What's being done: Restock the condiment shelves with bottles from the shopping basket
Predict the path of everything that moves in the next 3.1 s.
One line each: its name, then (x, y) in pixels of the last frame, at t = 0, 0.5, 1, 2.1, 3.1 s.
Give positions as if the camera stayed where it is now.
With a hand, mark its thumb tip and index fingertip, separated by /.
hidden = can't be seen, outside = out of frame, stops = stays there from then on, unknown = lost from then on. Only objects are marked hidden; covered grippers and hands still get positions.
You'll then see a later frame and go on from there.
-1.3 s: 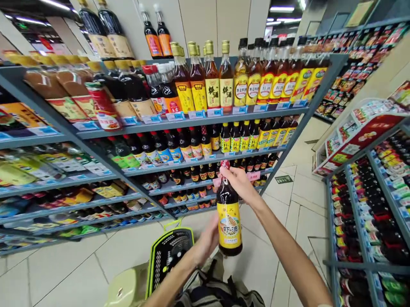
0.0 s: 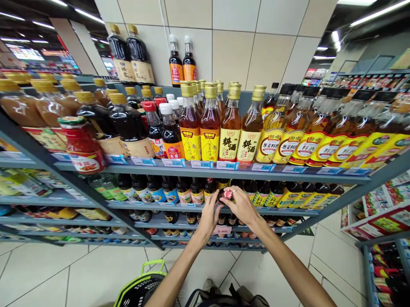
left hand: (220, 204)/(220, 190) (219, 196)/(219, 188) (224, 188)/(223, 181) (205, 204)/(207, 205) (217, 178)/(214, 185)
right hand: (222, 198)/(222, 193) (221, 187)/(224, 187) (222, 177)/(223, 177) (218, 205)/(219, 205) (221, 180)/(228, 180)

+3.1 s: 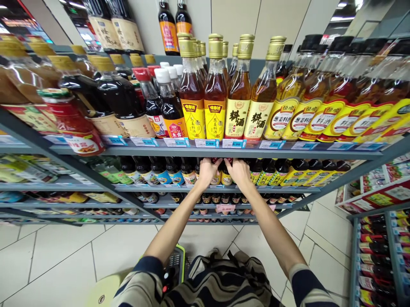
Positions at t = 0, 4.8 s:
right hand: (226, 160)/(233, 161) outside

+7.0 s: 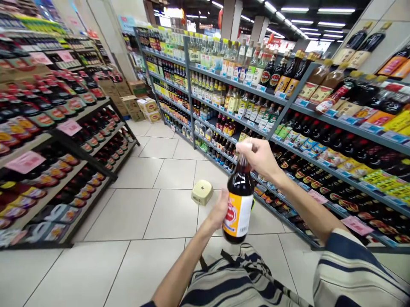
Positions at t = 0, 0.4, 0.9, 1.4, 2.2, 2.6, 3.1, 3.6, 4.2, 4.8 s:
fish sauce bottle with orange label and white cap: (239, 201) (218, 184) (227, 188) (223, 179) (225, 182) (277, 199) (343, 220) outside (346, 198) (292, 201)
left hand: (224, 187)/(247, 194) (193, 166)/(223, 166) (220, 180)/(233, 194) (220, 176)/(226, 187) unknown
right hand: (235, 150)/(239, 157) (225, 130)/(209, 143) (240, 152)/(225, 158) (235, 149)/(223, 154) (246, 168)/(236, 172) unknown

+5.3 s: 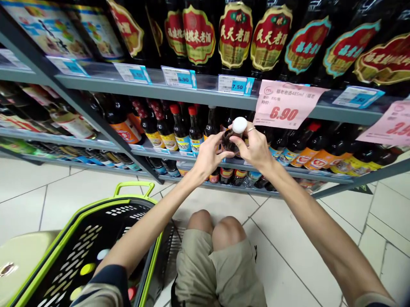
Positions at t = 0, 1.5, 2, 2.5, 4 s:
left hand: (235, 152)/(228, 132) (214, 135)/(216, 136) (208, 160)/(209, 157) (219, 158)/(222, 157) (210, 158)/(210, 158)
right hand: (230, 138)/(231, 124) (231, 115)/(230, 111) (229, 160)/(229, 159) (226, 161)/(226, 160) (225, 160)/(225, 159)

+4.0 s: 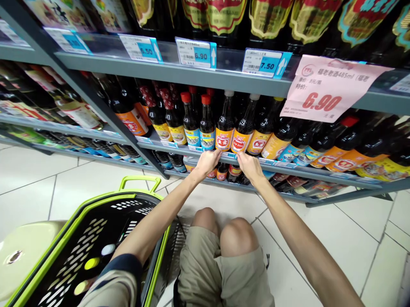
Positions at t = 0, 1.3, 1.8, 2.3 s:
left hand: (221, 154)/(220, 154) (232, 101)/(224, 95) (233, 105)/(228, 106) (233, 107)/(229, 100)
right hand: (238, 157)/(237, 156) (253, 106)/(261, 99) (247, 108)/(252, 106) (246, 112)/(257, 103)

